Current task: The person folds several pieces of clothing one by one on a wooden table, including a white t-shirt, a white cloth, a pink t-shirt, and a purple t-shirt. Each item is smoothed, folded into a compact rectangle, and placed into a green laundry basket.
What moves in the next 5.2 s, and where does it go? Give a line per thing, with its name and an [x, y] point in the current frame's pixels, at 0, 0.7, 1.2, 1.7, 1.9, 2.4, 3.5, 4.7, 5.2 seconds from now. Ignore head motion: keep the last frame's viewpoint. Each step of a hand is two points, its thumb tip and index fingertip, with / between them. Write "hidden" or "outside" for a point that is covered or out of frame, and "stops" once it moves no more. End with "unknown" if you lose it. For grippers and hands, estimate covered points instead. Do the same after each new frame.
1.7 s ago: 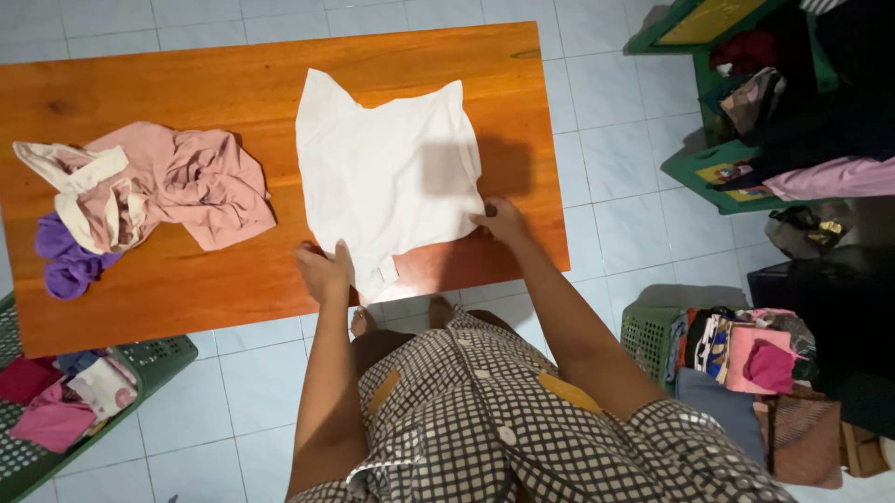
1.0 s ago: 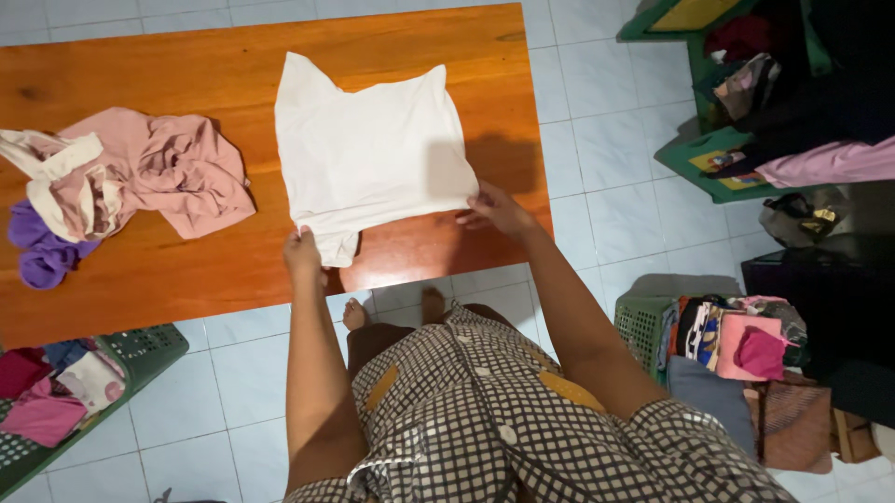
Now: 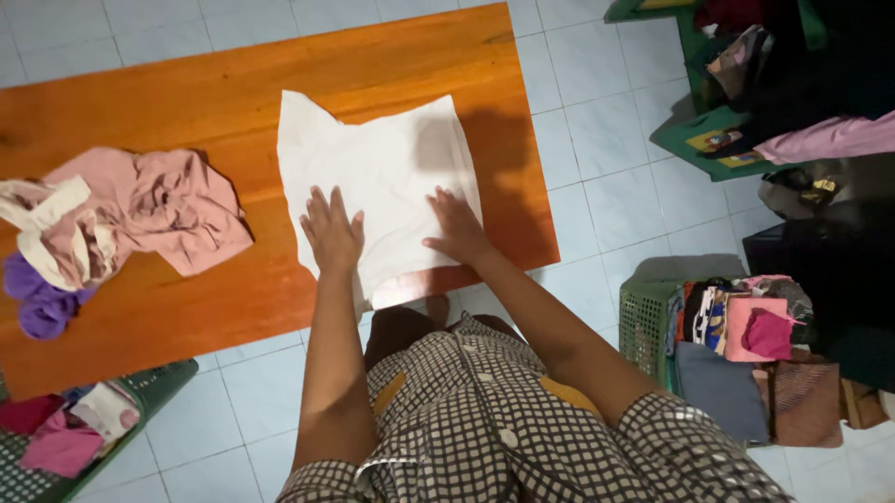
left hand: [361, 214]/[334, 188] [348, 232]/[327, 207] [341, 266]/[288, 262] [340, 284]/[343, 271] [337, 277]/[345, 271] [327, 232]/[304, 226] [291, 249]/[293, 253] [299, 254]/[305, 263] [307, 266]/[313, 265]
right hand: [427, 243]/[432, 198] [441, 220]/[459, 168] [461, 264]/[475, 247] [476, 240]/[477, 232] [474, 226]/[480, 217] [472, 194]/[490, 184] [481, 190]/[485, 191] [441, 209]/[437, 191] [356, 232]/[346, 222]

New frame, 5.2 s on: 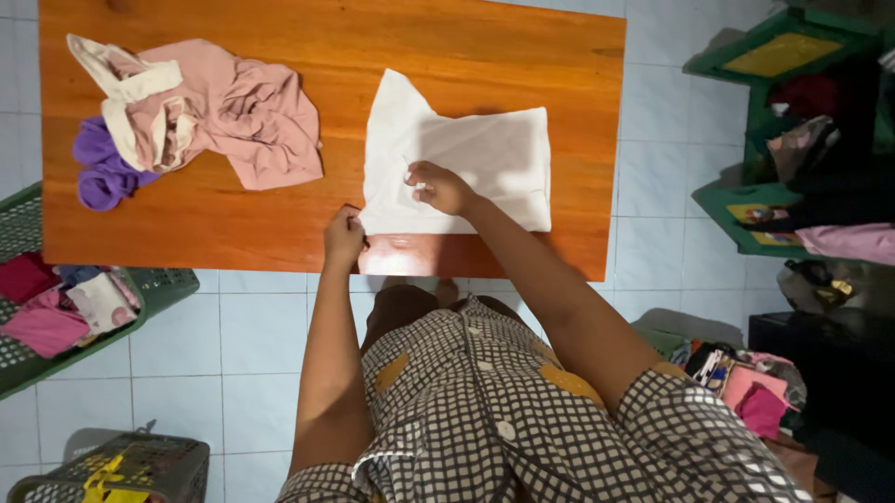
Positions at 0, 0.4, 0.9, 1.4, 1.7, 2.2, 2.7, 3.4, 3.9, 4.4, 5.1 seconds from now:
white t-shirt: [459, 162] [460, 156] [475, 165] [472, 168] [477, 163] [462, 165] [461, 167] [468, 173] [481, 190] [485, 189] [461, 190]
left hand: [356, 219]/[361, 219] [363, 229]/[366, 223] [389, 221]/[379, 218] [389, 223]/[382, 207] [380, 229]/[381, 214] [370, 225]/[377, 217] [371, 225]/[377, 220] [456, 227]/[453, 192] [417, 127]/[395, 104] [417, 120]/[413, 109] [406, 219]/[397, 200]
right hand: [414, 198]/[409, 185] [422, 185]/[423, 171] [419, 170]/[425, 173] [414, 176]/[396, 169] [427, 177]/[427, 179] [458, 217]/[454, 200] [446, 221]/[454, 220] [511, 213]/[545, 180] [563, 154]/[559, 119] [569, 138]/[569, 133] [520, 194]/[516, 185]

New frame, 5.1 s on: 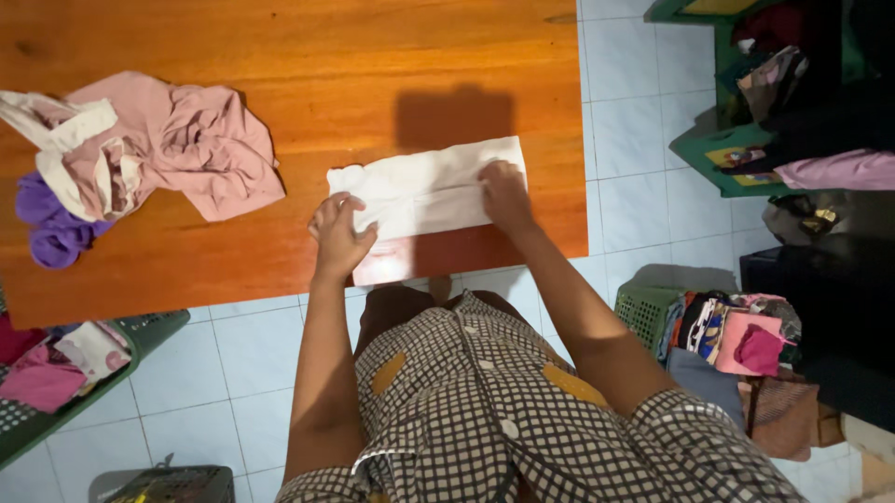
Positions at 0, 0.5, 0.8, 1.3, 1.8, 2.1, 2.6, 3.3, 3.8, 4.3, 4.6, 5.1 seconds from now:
white t-shirt: [425, 191] [435, 190] [441, 193] [443, 192] [438, 197] [438, 194] [432, 192] [439, 191] [442, 192] [437, 192] stops
left hand: [373, 229]/[361, 211] [367, 225]/[373, 198] [371, 217]/[369, 197] [378, 232]/[377, 209] [385, 202]/[388, 187] [404, 203]/[380, 167] [339, 208]/[348, 198] [380, 228]/[364, 184] [354, 225]/[366, 210] [356, 208]/[362, 200] [408, 201]/[414, 192] [431, 192]/[435, 183]
right hand: [486, 187]/[481, 178] [392, 224]/[392, 210] [384, 222]/[400, 205] [409, 221]/[415, 221] [445, 204]/[449, 183] [463, 190]/[490, 149] [447, 193]/[452, 183] [425, 228]/[430, 221] [390, 248]/[389, 225] [442, 194]/[455, 180] [518, 172]/[547, 169] [496, 173]/[512, 151]

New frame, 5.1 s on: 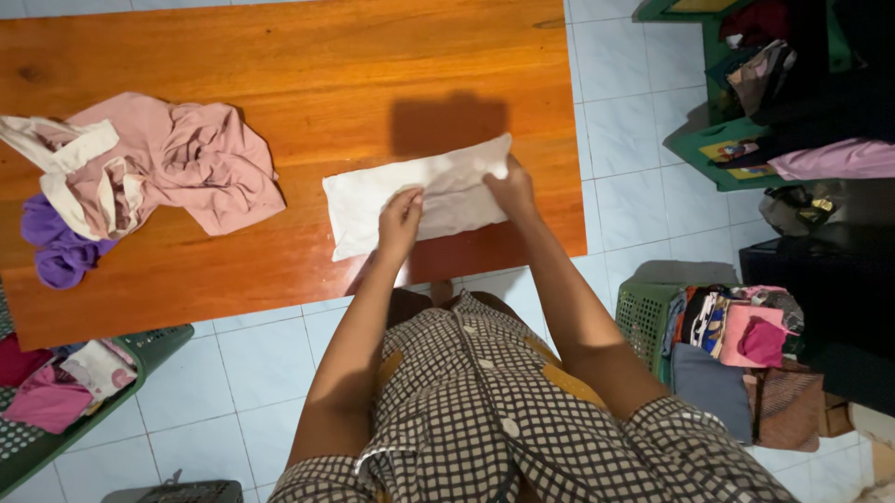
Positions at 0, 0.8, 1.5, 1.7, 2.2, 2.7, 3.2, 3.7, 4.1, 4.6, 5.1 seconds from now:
white t-shirt: [424, 196] [378, 213] [393, 220] [386, 242] [328, 359] [284, 470] [203, 483] [163, 387] [179, 368] outside outside
left hand: [420, 196]/[424, 188] [345, 215]/[336, 212] [372, 239]/[359, 233] [346, 248]/[337, 239] [270, 389]/[292, 353] [268, 497]/[258, 488] outside/[193, 502] [158, 419]/[146, 402] [176, 400]/[161, 382] [165, 432]/[156, 426] [167, 427]/[166, 411]
right hand: [485, 176]/[501, 154] [401, 237]/[393, 180] [389, 210]/[392, 181] [396, 225]/[395, 219] [329, 330]/[321, 323] [292, 442]/[278, 413] [213, 469]/[197, 467] [183, 384]/[174, 374] [199, 377]/[197, 354] [189, 404]/[195, 394] [246, 375]/[244, 367]

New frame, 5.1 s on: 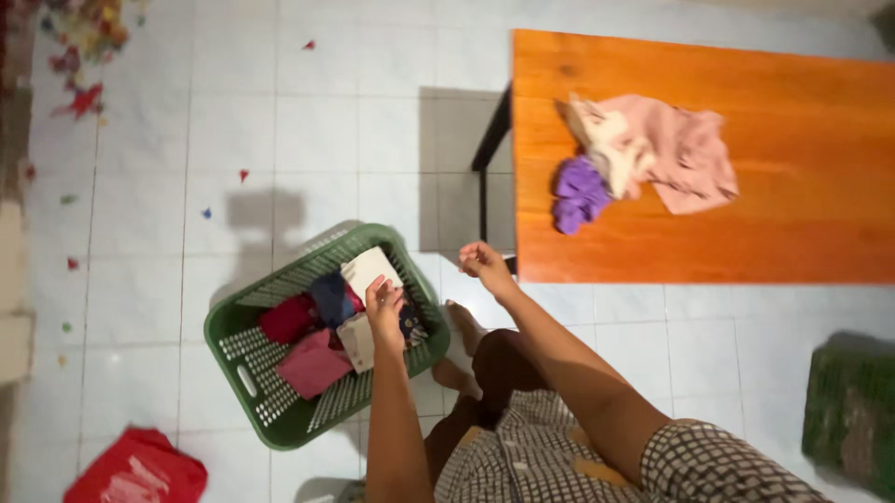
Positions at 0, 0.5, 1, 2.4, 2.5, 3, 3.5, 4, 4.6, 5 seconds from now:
pink shirt with cream collar: [660, 149] [660, 149] [640, 160] [599, 246] [613, 262] [587, 256] [592, 225] [591, 221] [594, 236] [635, 216]
left hand: [390, 285]/[384, 277] [488, 247]/[484, 238] [536, 225]/[531, 216] [644, 267]/[643, 269] [658, 301]/[663, 285] [601, 225]/[596, 203] [507, 181]/[511, 181] [536, 226]/[538, 221] [501, 168]/[519, 182] [646, 226]/[655, 192]
right hand: [464, 258]/[463, 251] [598, 212]/[604, 204] [601, 194]/[600, 185] [604, 240]/[597, 238] [598, 236]/[590, 231] [575, 247]/[562, 227] [694, 259]/[680, 221] [637, 238]/[643, 226] [757, 251]/[762, 268] [590, 293]/[593, 256]

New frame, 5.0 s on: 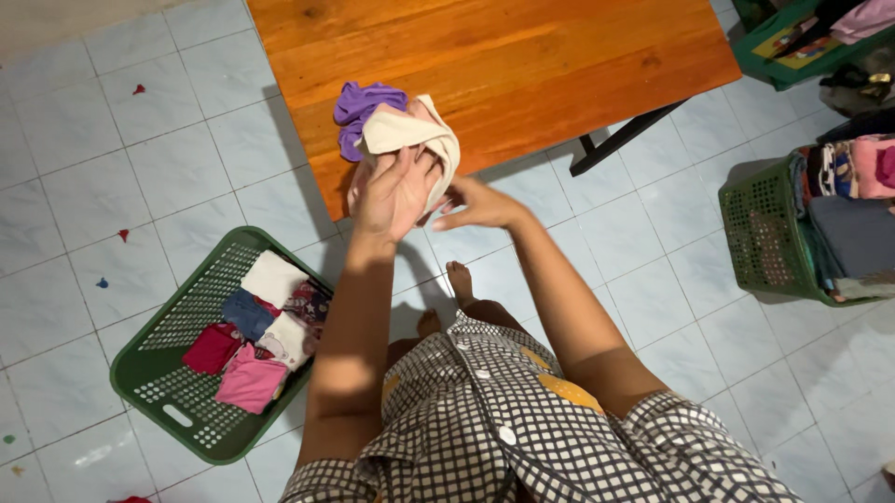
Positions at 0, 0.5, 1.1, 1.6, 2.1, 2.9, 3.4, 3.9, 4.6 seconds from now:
pink shirt with cream collar: [410, 144] [399, 178] [444, 223] [429, 219] [441, 191] [461, 177] [429, 244] [425, 221] [427, 214]
left hand: [404, 150]/[414, 115] [387, 177]/[360, 155] [424, 190]/[438, 176] [425, 173]/[424, 155] [430, 223]/[429, 188] [423, 188]/[422, 188] [427, 196]/[427, 194] [410, 198]/[413, 188] [410, 184]/[410, 175]
right hand: [444, 225]/[432, 192] [480, 149]/[491, 144] [440, 164]/[443, 141] [437, 206]/[421, 212] [471, 144]/[451, 140] [494, 143]/[508, 112] [449, 189]/[445, 191] [445, 192]/[449, 194] [436, 182]/[433, 179]

